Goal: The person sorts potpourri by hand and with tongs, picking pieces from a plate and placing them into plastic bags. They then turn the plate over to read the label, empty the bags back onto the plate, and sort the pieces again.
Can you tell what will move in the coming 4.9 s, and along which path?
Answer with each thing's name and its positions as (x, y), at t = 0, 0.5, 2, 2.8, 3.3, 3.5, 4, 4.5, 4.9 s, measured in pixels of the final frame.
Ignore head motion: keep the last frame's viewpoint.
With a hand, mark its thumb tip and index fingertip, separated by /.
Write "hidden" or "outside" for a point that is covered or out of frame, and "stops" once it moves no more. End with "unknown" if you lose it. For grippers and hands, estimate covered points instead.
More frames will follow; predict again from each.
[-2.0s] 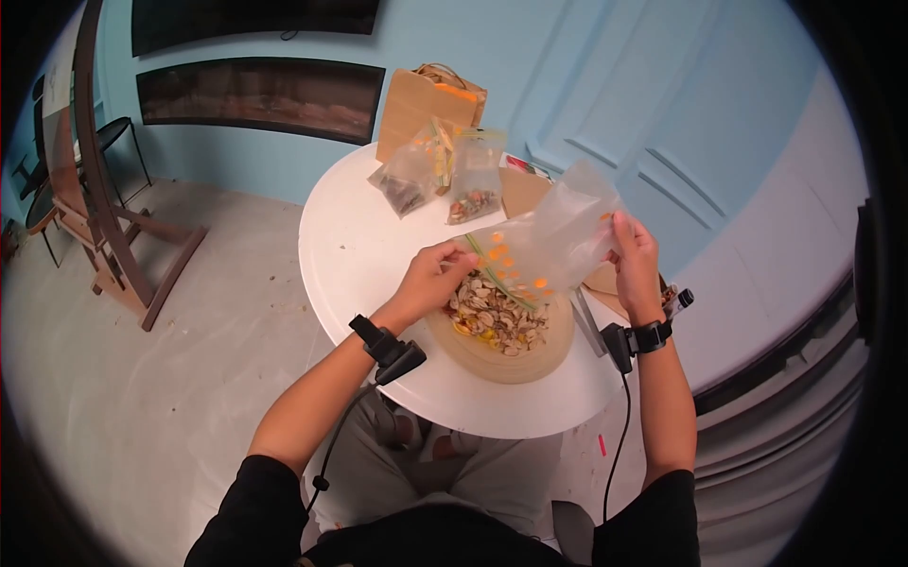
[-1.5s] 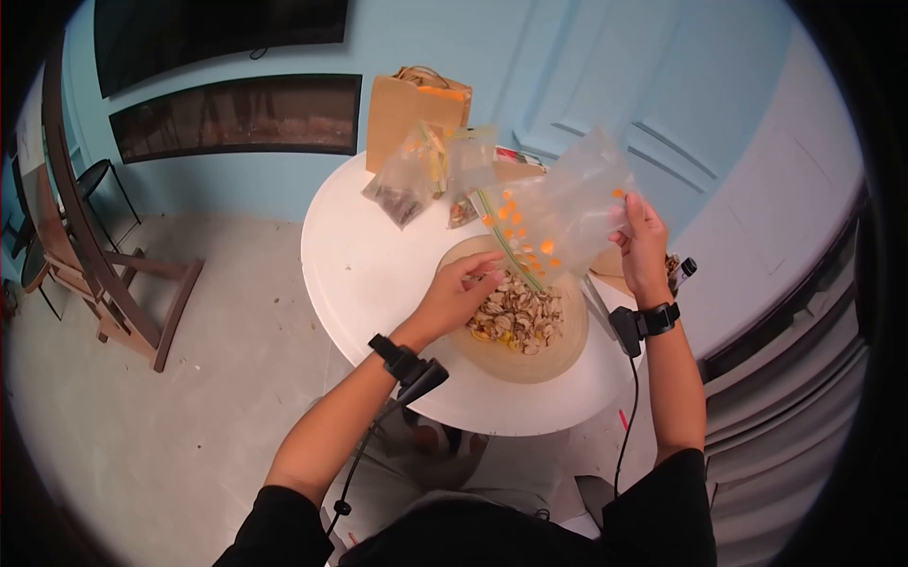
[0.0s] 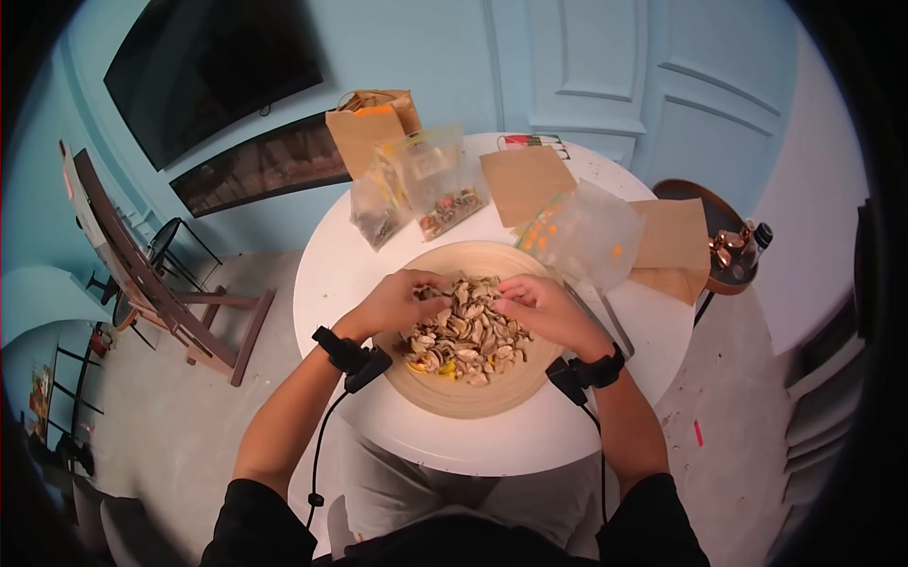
left hand: (449, 304)/(447, 293) (459, 318)/(464, 311) (476, 343)/(472, 338) (456, 327)/(448, 324) (443, 324)/(437, 319) (460, 341)/(455, 337) (490, 334)/(483, 328) (492, 326)/(487, 323) (468, 335)/(451, 332)
right hand: (498, 305)/(497, 294) (523, 286)/(517, 286) (532, 275)/(524, 277) (531, 275)/(523, 278) (531, 276)/(522, 278) (531, 276)/(522, 277) (531, 277)/(523, 277) (530, 281)/(522, 280) (528, 283)/(521, 284)

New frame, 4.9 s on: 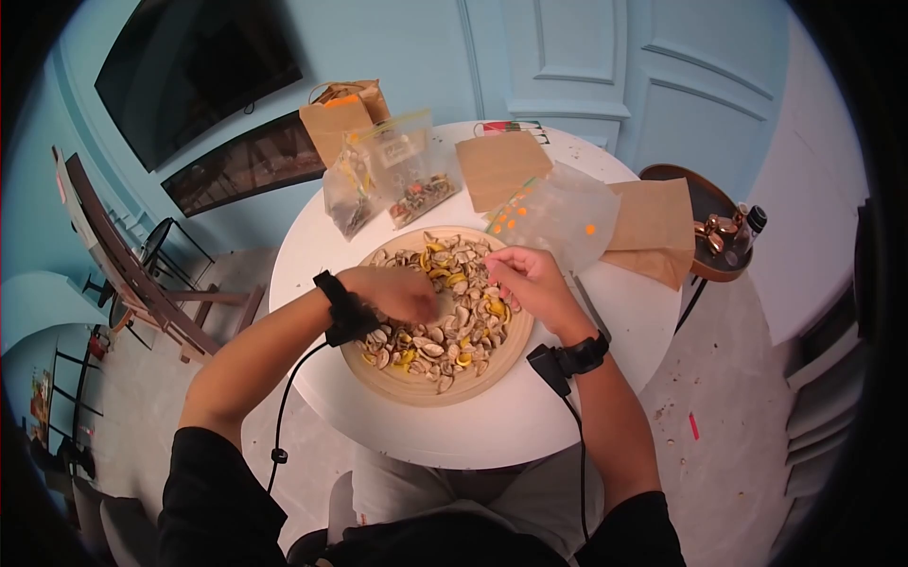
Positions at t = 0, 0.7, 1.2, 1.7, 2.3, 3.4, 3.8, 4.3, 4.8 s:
clear zip bag with yellow seal: (414, 170) (414, 170) (414, 170) (414, 170) (414, 170) (414, 170) (411, 168) (422, 138) (470, 198)
left hand: (430, 320)/(414, 318) (439, 342)/(439, 338) (412, 324)/(407, 323) (448, 332)/(440, 333) (439, 331)/(429, 332) (395, 189)/(384, 202) (399, 177)/(393, 188) (397, 139)/(420, 143) (437, 236)/(460, 227)
right hand: (489, 265)/(483, 267) (490, 264)/(484, 266) (489, 264)/(484, 266) (489, 265)/(484, 267) (488, 269)/(482, 268) (487, 268)/(481, 269) (486, 267)/(481, 270) (498, 256)/(489, 257) (567, 233)/(542, 217)

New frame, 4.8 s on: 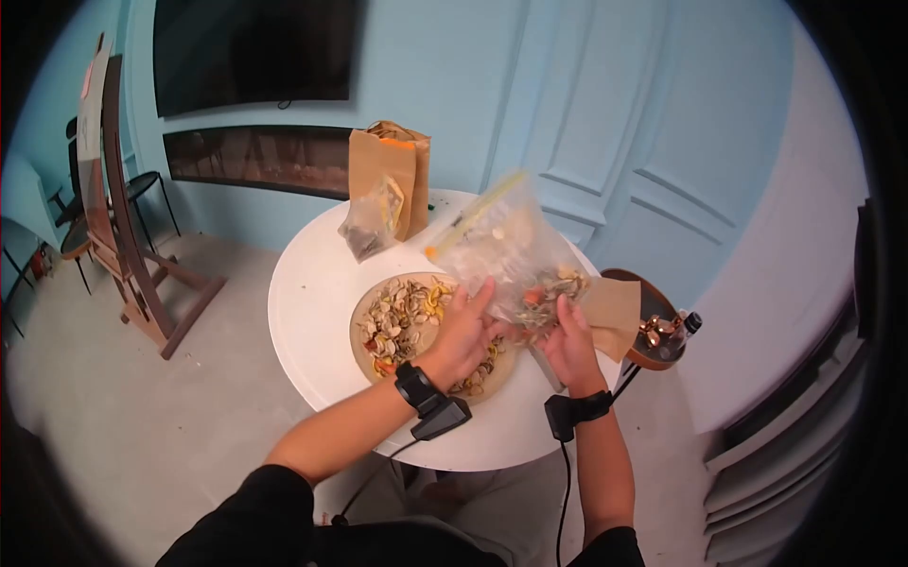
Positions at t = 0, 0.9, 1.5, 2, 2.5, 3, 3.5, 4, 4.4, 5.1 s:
clear zip bag with yellow seal: (508, 258) (543, 290) (549, 306) (550, 314) (516, 307) (450, 268) (438, 245) (451, 242) (462, 249) (431, 230)
left hand: (486, 276)/(496, 275) (509, 329)/(511, 324) (519, 349)/(531, 349) (518, 365)/(532, 366) (489, 364)/(507, 362) (434, 322)/(457, 320) (429, 296)/(457, 296) (478, 316)/(452, 294) (369, 252)/(376, 247) (366, 263)/(373, 258)
right hand: (566, 295)/(548, 283) (598, 295)/(593, 286) (605, 300)/(601, 291) (606, 306)/(605, 290) (573, 289)/(569, 274) (509, 242)/(509, 232) (486, 217)/(492, 206) (491, 214)/(494, 201) (506, 226)/(511, 210) (473, 213)/(477, 201)

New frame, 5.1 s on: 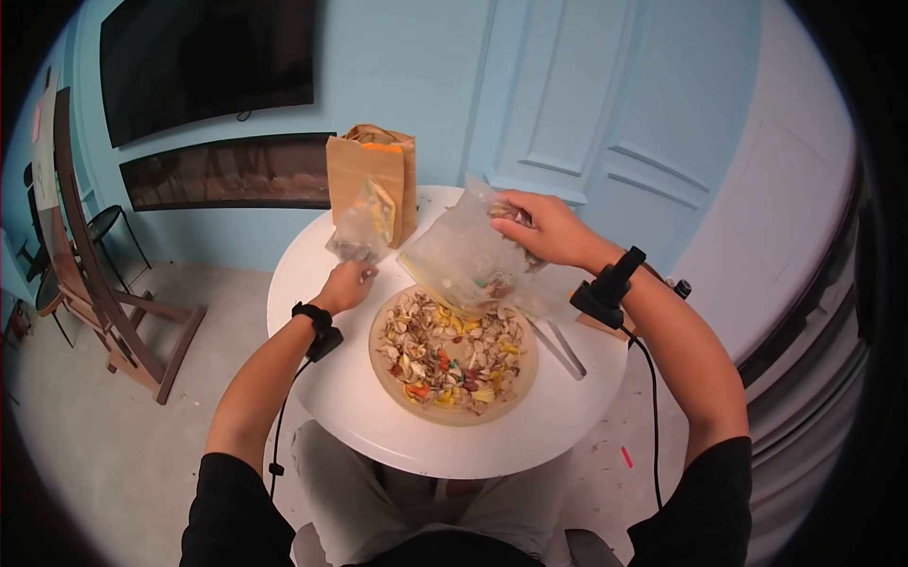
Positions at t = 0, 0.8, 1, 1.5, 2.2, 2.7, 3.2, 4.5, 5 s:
clear zip bag with yellow seal: (465, 252) (471, 255) (452, 251) (436, 261) (452, 261) (406, 246) (416, 255) (414, 257) (533, 233)
left hand: (368, 280)/(374, 274) (438, 272)/(439, 269) (416, 266)/(416, 265) (403, 269)/(412, 273) (418, 265)/(434, 262) (372, 255)/(393, 255) (386, 261)/(406, 260) (374, 263)/(398, 261) (418, 305)/(420, 299)
right hand: (498, 226)/(495, 210) (497, 235)/(499, 189) (506, 240)/(522, 188) (474, 255)/(470, 239) (484, 235)/(467, 244) (473, 286)/(468, 280) (466, 295)/(463, 296) (464, 318)/(454, 292) (550, 267)/(548, 262)

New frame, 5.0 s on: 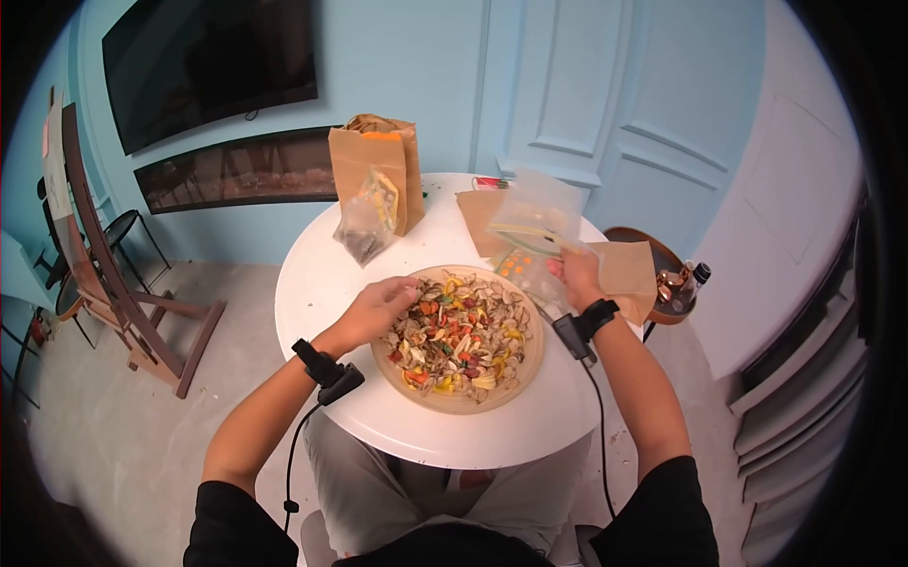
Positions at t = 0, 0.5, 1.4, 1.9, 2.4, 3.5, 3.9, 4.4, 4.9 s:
clear zip bag with yellow seal: (539, 215) (563, 251) stops
pile of potpourri: (457, 336) (478, 343) (452, 337) stops
left hand: (414, 292)/(419, 285) (451, 338)/(459, 310) (432, 284)/(432, 273) (433, 334)/(429, 334) (437, 328)/(443, 323) (438, 371)/(443, 341) (443, 390)/(446, 357) (442, 345)/(449, 326) (451, 328)/(455, 321)
right hand: (557, 250)/(555, 246) (479, 324)/(481, 304) (454, 284)/(455, 274) (455, 346)/(452, 333) (461, 332)/(455, 326) (464, 376)/(461, 343) (457, 386)/(459, 352) (467, 370)/(467, 343) (484, 359)/(485, 343)

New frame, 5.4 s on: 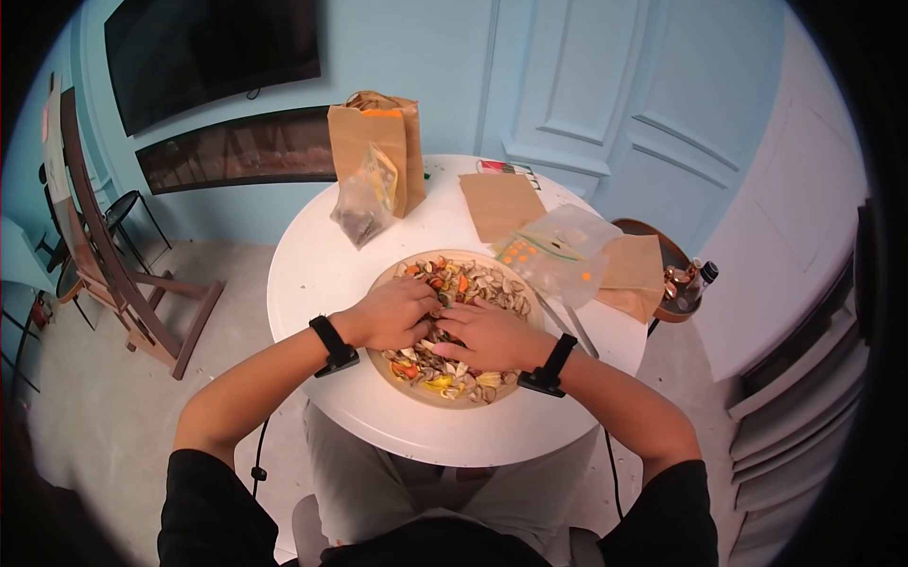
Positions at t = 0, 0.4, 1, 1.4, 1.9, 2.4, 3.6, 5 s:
clear zip bag with dark pieces and orange dots: (365, 200) (365, 200) (364, 195) (363, 197) (359, 200) (359, 199) (364, 167) (501, 272)
left hand: (427, 325)/(435, 312) (430, 330)/(432, 317) (363, 218)/(338, 193) (373, 239)/(336, 200) (366, 237)/(346, 212) (364, 238)/(342, 213) (335, 164)/(344, 163) (419, 239)/(430, 237)
right hand: (440, 349)/(445, 328) (440, 351)/(456, 329) (465, 356)/(470, 327) (432, 354)/(430, 317) (430, 362)/(428, 316) (444, 365)/(441, 325) (478, 351)/(485, 301) (562, 271)/(567, 252)

